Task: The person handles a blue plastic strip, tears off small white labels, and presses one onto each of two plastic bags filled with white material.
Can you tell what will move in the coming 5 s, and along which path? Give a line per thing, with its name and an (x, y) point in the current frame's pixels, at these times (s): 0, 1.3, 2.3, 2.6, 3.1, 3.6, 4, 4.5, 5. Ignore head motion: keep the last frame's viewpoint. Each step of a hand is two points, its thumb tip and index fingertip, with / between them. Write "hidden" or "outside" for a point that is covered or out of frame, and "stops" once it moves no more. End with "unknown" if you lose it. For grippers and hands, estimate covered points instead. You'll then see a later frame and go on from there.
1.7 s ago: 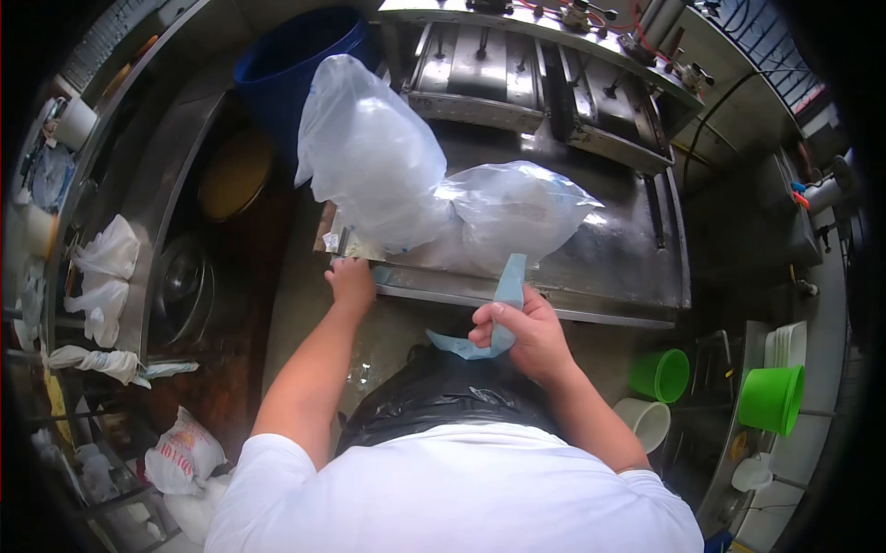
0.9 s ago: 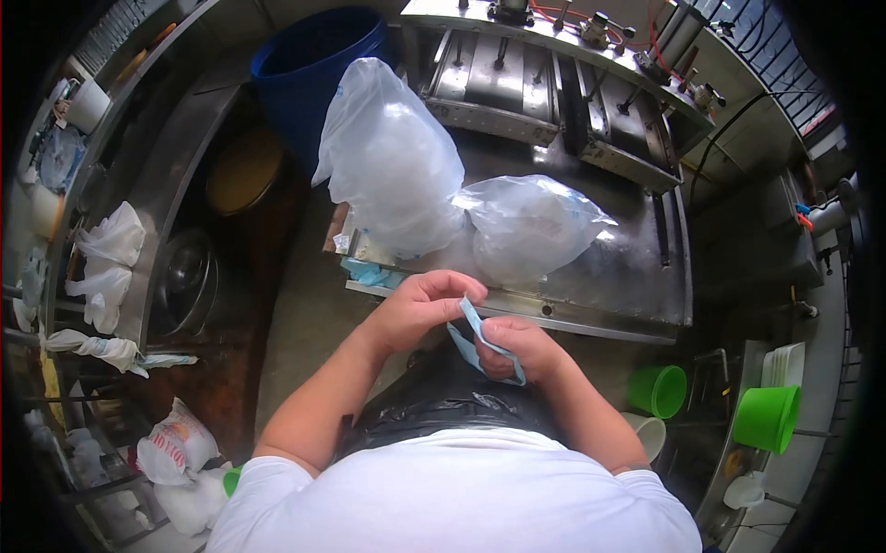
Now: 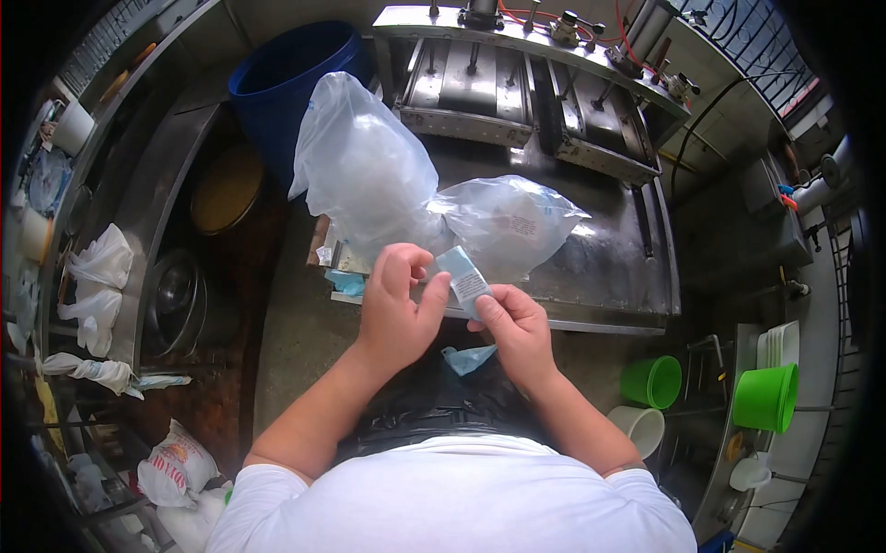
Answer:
light blue plastic strip: (471, 315) (522, 350) (525, 347) (526, 308) (502, 315) (497, 323) (487, 332) (481, 342) (474, 330)
plastic bag of white material: (507, 224) (512, 226) (575, 247) (501, 248) (509, 241) (486, 222) stops
small white label: (468, 282) hidden hidden hidden hidden (502, 290) (475, 308) (467, 312) (467, 303)
left hand: (440, 268)/(427, 256) (484, 326)/(511, 301) (519, 149)/(518, 162) (469, 224)/(458, 238) (471, 279)/(449, 257) (456, 283)/(439, 268) (459, 283)/(471, 286) (462, 295)/(471, 293) (456, 275)/(452, 273)
right hand: (481, 298)/(471, 292) (590, 301)/(538, 263) (621, 217)/(610, 215) (529, 248)/(527, 263) (526, 254)/(517, 266) (501, 301)/(499, 299) (488, 318)/(490, 306) (485, 315)/(479, 313) (482, 319)/(473, 313)

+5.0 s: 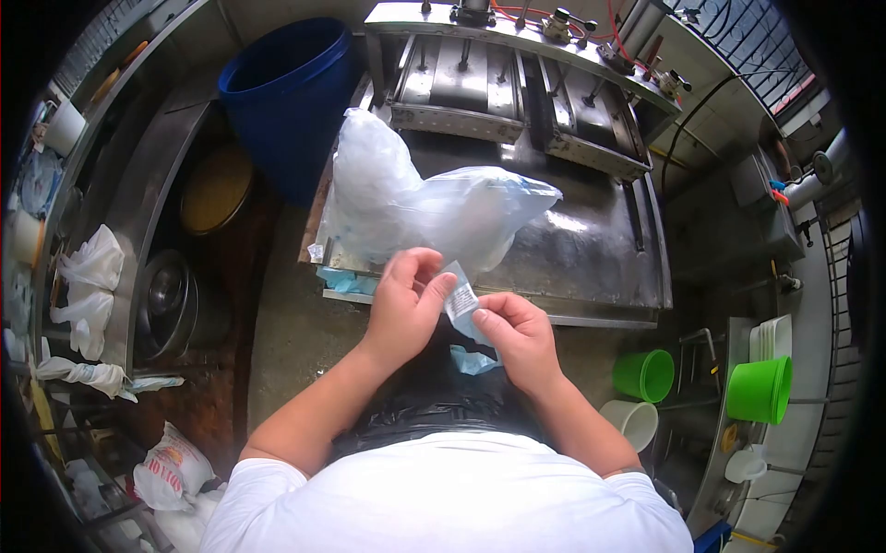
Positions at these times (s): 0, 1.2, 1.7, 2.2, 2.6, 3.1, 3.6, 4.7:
light blue plastic strip: (468, 325) (473, 331) (473, 327) (478, 350) (483, 337) (473, 321) (485, 334) (542, 275)
small white label: (461, 297) hidden (451, 290) (475, 278) (488, 285) (476, 286) (490, 213) hidden
left hand: (449, 269)/(445, 268) (465, 302)/(464, 294) (441, 278)/(445, 277) (466, 294)/(473, 280) (468, 284)/(468, 261) (467, 277)/(465, 280) (486, 202)/(481, 200) (489, 206)/(475, 172)
right hand: (476, 313)/(467, 308) (486, 319)/(483, 310) (487, 315)/(481, 311) (487, 314)/(469, 286) (500, 309)/(479, 277) (492, 315)/(473, 295) (497, 315)/(483, 296) (558, 238)/(553, 229)

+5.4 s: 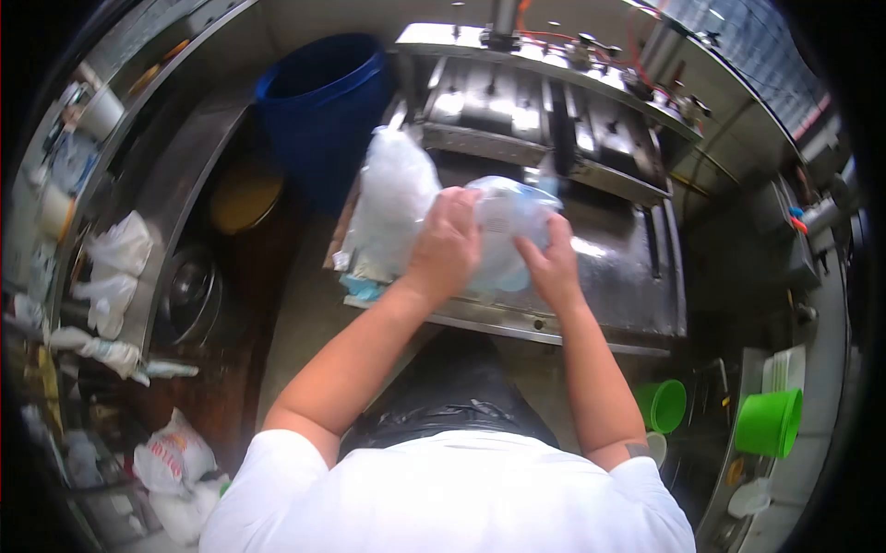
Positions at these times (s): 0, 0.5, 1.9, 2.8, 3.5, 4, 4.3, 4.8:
light blue plastic strip: (547, 187) (446, 357) (424, 340) (458, 354) (466, 355) (463, 356) (462, 356) (427, 344)
crumpled blue plastic scrap: (363, 288) (364, 288) (409, 323) hidden hidden hidden hidden hidden
left hand: (477, 220)/(477, 188) (378, 295)/(360, 289) (429, 331)/(431, 299) (348, 260)/(342, 253) (341, 254)/(335, 256) (338, 248)/(337, 251) (326, 249)/(326, 255) (429, 316)/(429, 313)
right hand: (522, 234)/(537, 208) (484, 383)/(481, 377) (426, 327)/(417, 325) (459, 336)/(459, 339) (467, 336)/(466, 337) (464, 341)/(464, 342) (463, 341)/(462, 343) (431, 323)/(428, 314)

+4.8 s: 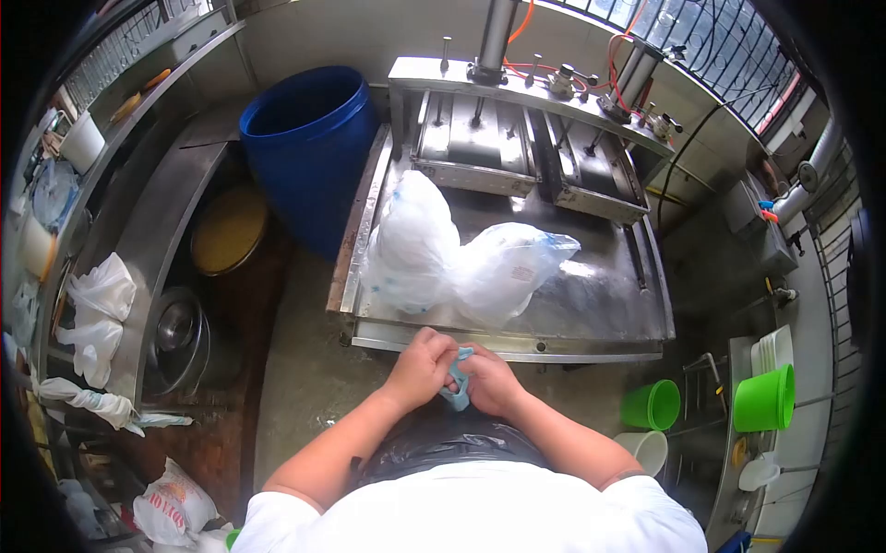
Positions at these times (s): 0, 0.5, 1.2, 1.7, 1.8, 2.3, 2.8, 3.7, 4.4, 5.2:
light blue plastic strip: (457, 379) (452, 395) (514, 393) (505, 378) (500, 408) (433, 445) (409, 490) (392, 523) (403, 482) (424, 480)
left hand: (457, 352)/(456, 349) (451, 372)/(449, 373) (516, 372)/(511, 350) (491, 387)/(533, 388) (463, 403)/(514, 394) (420, 438)/(438, 421) (401, 480)/(411, 471) (364, 488)/(370, 483) (376, 467)/(378, 457) (386, 456)/(396, 446)
right hand: (458, 358)/(452, 350) (455, 362)/(451, 366) (503, 346)/(492, 367) (501, 333)/(491, 352) (485, 367)/(482, 377) (450, 463)/(431, 433) (410, 505)/(390, 460) (377, 496)/(360, 486) (381, 466)/(368, 463) (423, 469)/(401, 464)

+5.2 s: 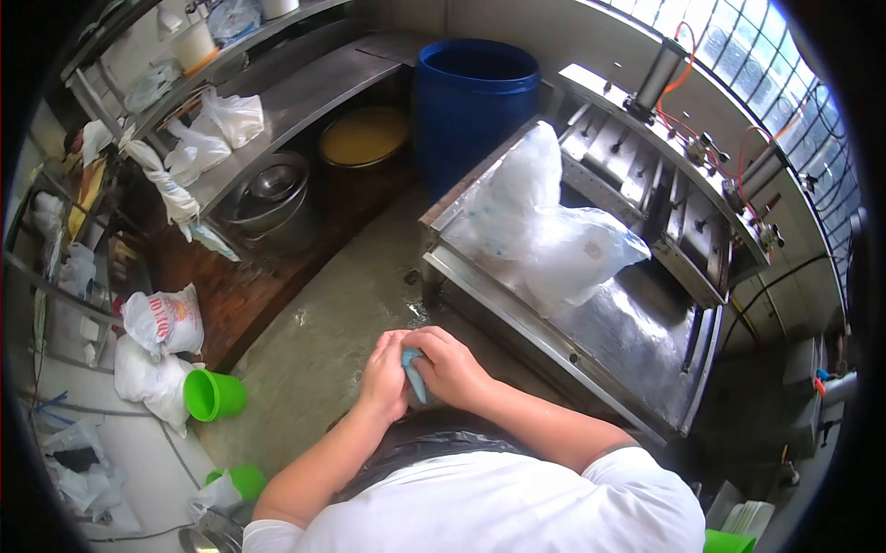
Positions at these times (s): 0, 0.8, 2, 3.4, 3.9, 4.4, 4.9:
light blue plastic strip: (413, 371) (371, 351) (411, 375) (223, 416) (176, 408) (139, 347) (181, 336)
plastic bag of white material: (581, 256) (581, 256) (560, 257) (207, 337) (135, 344) (143, 285) (230, 282)
left hand: (397, 331)/(411, 329) (389, 338)/(387, 344) (395, 346)/(412, 376) (211, 401)/(219, 409) (164, 395)/(169, 395) (132, 338)/(137, 338) (180, 316)/(187, 326)
right hand: (420, 357)/(407, 335) (516, 288)/(539, 250) (581, 223)/(591, 216) (149, 299)/(161, 279) (94, 314)/(103, 295) (114, 234)/(121, 235) (194, 222)/(204, 216)

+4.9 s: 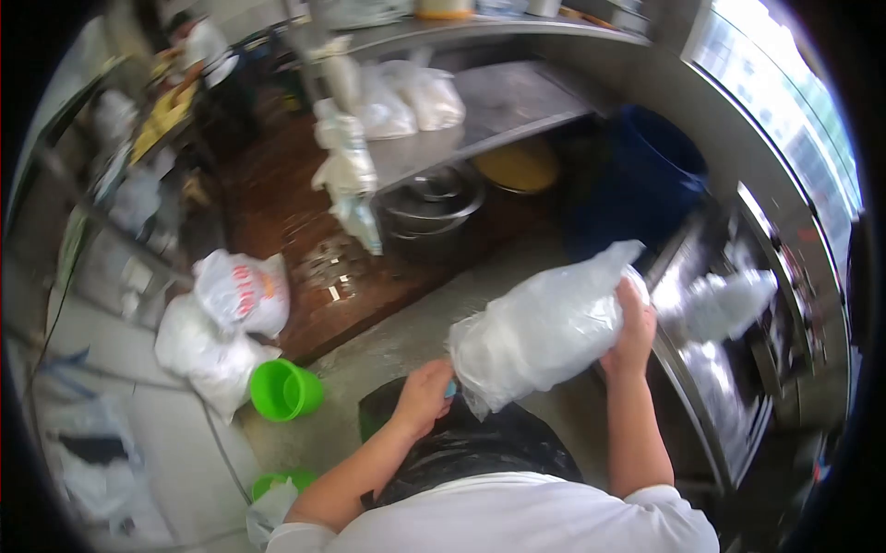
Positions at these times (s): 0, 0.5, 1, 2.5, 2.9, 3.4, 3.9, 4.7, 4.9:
light blue plastic strip: (448, 388) (589, 406) (652, 401) (653, 395) (627, 404) (502, 418) (389, 379) (266, 319) hidden
plastic bag of white material: (547, 332) (656, 373) (748, 362) (752, 353) (752, 353) (752, 353) hidden hidden hidden
plastic bag of white material: (723, 306) (723, 306) (723, 306) (723, 306) (728, 307) (738, 334) (705, 385) hidden hidden
left hand: (450, 360)/(459, 375) (602, 382)/(598, 397) (660, 379)/(657, 391) (660, 374)/(656, 381) (629, 381)/(627, 389) (478, 395)/(493, 410) (396, 403)/(392, 399) (273, 324)/(251, 314) (246, 314)/(231, 307)
right hand: (626, 278)/(613, 267) (738, 358)/(731, 349) (781, 351)/(781, 355) (772, 315)/(788, 311) (737, 281)/(752, 277) (736, 299)/(753, 292) (412, 408)/(394, 423) (260, 316)/(260, 320) (240, 313)/(240, 302)

